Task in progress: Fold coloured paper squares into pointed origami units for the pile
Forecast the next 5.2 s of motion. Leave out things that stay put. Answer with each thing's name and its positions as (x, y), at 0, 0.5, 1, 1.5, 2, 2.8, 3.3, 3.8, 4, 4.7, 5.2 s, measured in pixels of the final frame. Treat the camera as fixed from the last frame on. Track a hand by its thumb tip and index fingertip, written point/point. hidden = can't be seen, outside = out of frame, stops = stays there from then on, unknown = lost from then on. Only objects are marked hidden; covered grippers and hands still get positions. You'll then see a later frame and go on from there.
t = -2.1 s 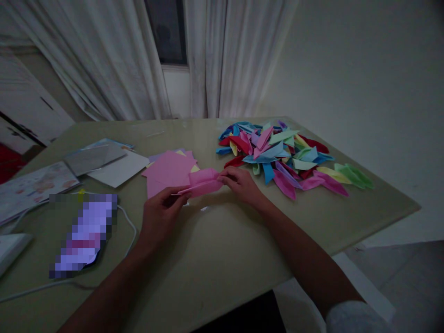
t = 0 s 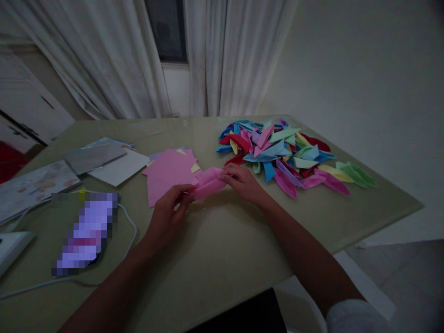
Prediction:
left hand: (193, 194)/(195, 189) (191, 192)/(185, 189) (194, 192)/(188, 187) (188, 189)/(184, 183) (198, 193)/(195, 190) (202, 200)/(200, 187) (191, 189)/(190, 185) (191, 189)/(191, 186) (194, 192)/(196, 188) (191, 191)/(191, 188) (195, 197)/(194, 188)
right hand: (218, 175)/(222, 183) (216, 177)/(220, 183) (217, 176)/(221, 182) (216, 179)/(219, 176) (217, 175)/(219, 173) (207, 190)/(204, 176) (214, 182)/(215, 172) (217, 176)/(216, 178) (216, 176)/(215, 179) (213, 184)/(215, 184) (212, 193)/(206, 184)

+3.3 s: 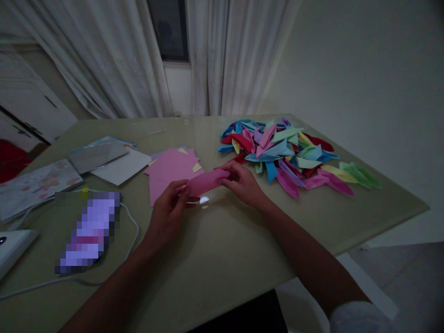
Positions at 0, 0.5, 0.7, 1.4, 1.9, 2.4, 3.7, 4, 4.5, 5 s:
left hand: (192, 189)/(192, 185) (193, 188)/(193, 185) (196, 192)/(198, 188) (193, 191)/(193, 187) (196, 197)/(196, 188) (192, 193)/(195, 186) (193, 193)/(196, 189) (196, 198)/(203, 189) (196, 196)/(198, 195) (194, 197)/(200, 190)
right hand: (216, 182)/(217, 172) (219, 176)/(218, 178) (218, 176)/(217, 179) (215, 184)/(217, 184) (214, 193)/(208, 184) (215, 185)/(215, 177) (216, 181)/(219, 187) (215, 182)/(221, 186) (216, 191)/(215, 186) (216, 195)/(214, 187)

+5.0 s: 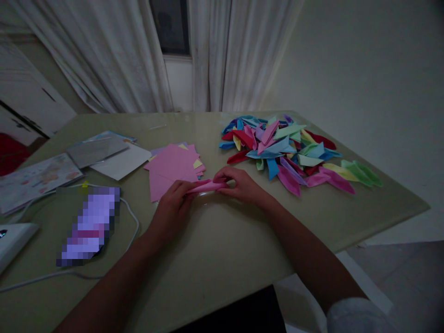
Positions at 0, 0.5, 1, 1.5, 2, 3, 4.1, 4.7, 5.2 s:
pink folded origami paper: (208, 187) (208, 186) (207, 186) (207, 185) (208, 187) (211, 187) (254, 140) (213, 192) (298, 128)
left hand: (195, 193)/(200, 186) (192, 191)/(198, 189) (194, 192)/(199, 189) (194, 190)/(195, 186) (194, 191)/(200, 189) (197, 193)/(198, 188) (191, 190)/(191, 174) (199, 196)/(199, 195) (191, 187)/(191, 181)
right hand: (217, 191)/(215, 183) (220, 191)/(215, 188) (218, 190)/(214, 188) (217, 184)/(215, 181) (218, 177)/(218, 174) (222, 175)/(223, 169) (267, 146)/(270, 147) (232, 182)/(228, 181) (303, 134)/(296, 132)

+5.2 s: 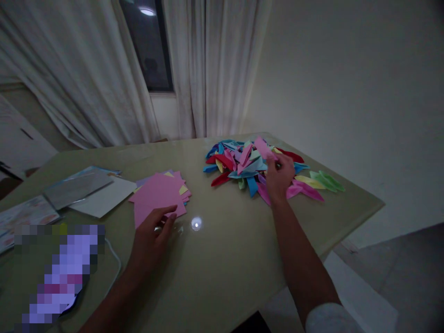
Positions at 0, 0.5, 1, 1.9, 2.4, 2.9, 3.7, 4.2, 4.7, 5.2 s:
pink folded origami paper: (264, 151) (246, 160) hidden hidden hidden hidden hidden hidden hidden hidden
yellow paper square: hidden hidden hidden (157, 180) (157, 184) (152, 179) (178, 181) (179, 195) (183, 202) (184, 198)
stack of coloured paper squares: (159, 196) (163, 196) (164, 197) (168, 197) (167, 196) (165, 197) (153, 195) stops
left hand: (177, 215)/(176, 208) (171, 218)/(170, 209) (172, 218)/(168, 207) (173, 217)/(174, 210) (173, 218)/(174, 210) (174, 218)/(174, 210) (183, 216)/(164, 191) (184, 220)/(166, 195) (183, 213)/(183, 214) (184, 216)/(181, 212)
right hand: (268, 156)/(264, 154) (248, 163)/(248, 158) (185, 193)/(185, 181) (172, 168)/(176, 169) (169, 181)/(173, 175) (167, 174)/(170, 176) (187, 162)/(191, 169) (189, 177)/(191, 176) (205, 203)/(195, 192) (199, 211)/(195, 202)

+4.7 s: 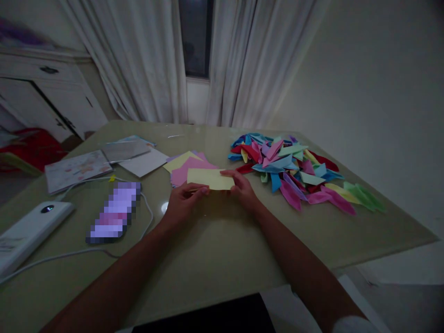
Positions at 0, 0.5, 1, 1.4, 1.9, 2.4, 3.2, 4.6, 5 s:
yellow paper square: (210, 179) (211, 176) (208, 172) (211, 176) (211, 178) (213, 175) (217, 185) stops
left hand: (209, 189)/(208, 190) (210, 191)/(205, 188) (199, 182)/(199, 191) (202, 186)/(200, 185) (204, 186)/(184, 169) (204, 189)/(203, 192) (204, 190)/(204, 199) (197, 186)/(195, 180) (198, 185)/(194, 180)
right hand: (231, 184)/(221, 174) (223, 190)/(220, 182) (227, 179)/(228, 190) (225, 178)/(230, 185) (229, 176)/(232, 178) (236, 169)/(237, 175) (230, 174)/(234, 177) (234, 172)/(233, 174) (233, 171)/(233, 174)

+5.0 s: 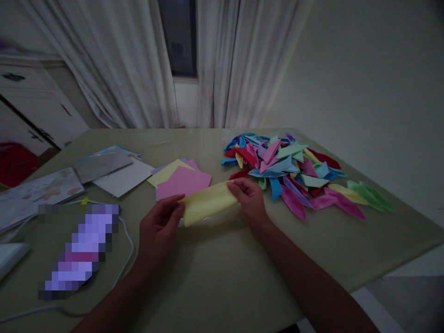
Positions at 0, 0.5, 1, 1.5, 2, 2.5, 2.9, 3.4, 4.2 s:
yellow paper square: (210, 203) (206, 233) (204, 236) (195, 238) (195, 235) (199, 262) (187, 217) (206, 210) (207, 218)
left hand: (185, 204)/(182, 197) (202, 217)/(203, 212) (203, 215)/(204, 214) (197, 210)/(195, 213) (191, 208)/(188, 211) (202, 217)/(197, 215) (171, 194)/(165, 196) (186, 200)/(180, 202) unknown
right hand: (227, 183)/(227, 185) (217, 199)/(218, 201) (211, 207)/(213, 211) (210, 207)/(213, 218) (204, 215)/(213, 227) (200, 239)/(218, 243) (211, 213)/(215, 226) (230, 179)/(226, 189) (215, 198)/(214, 200)

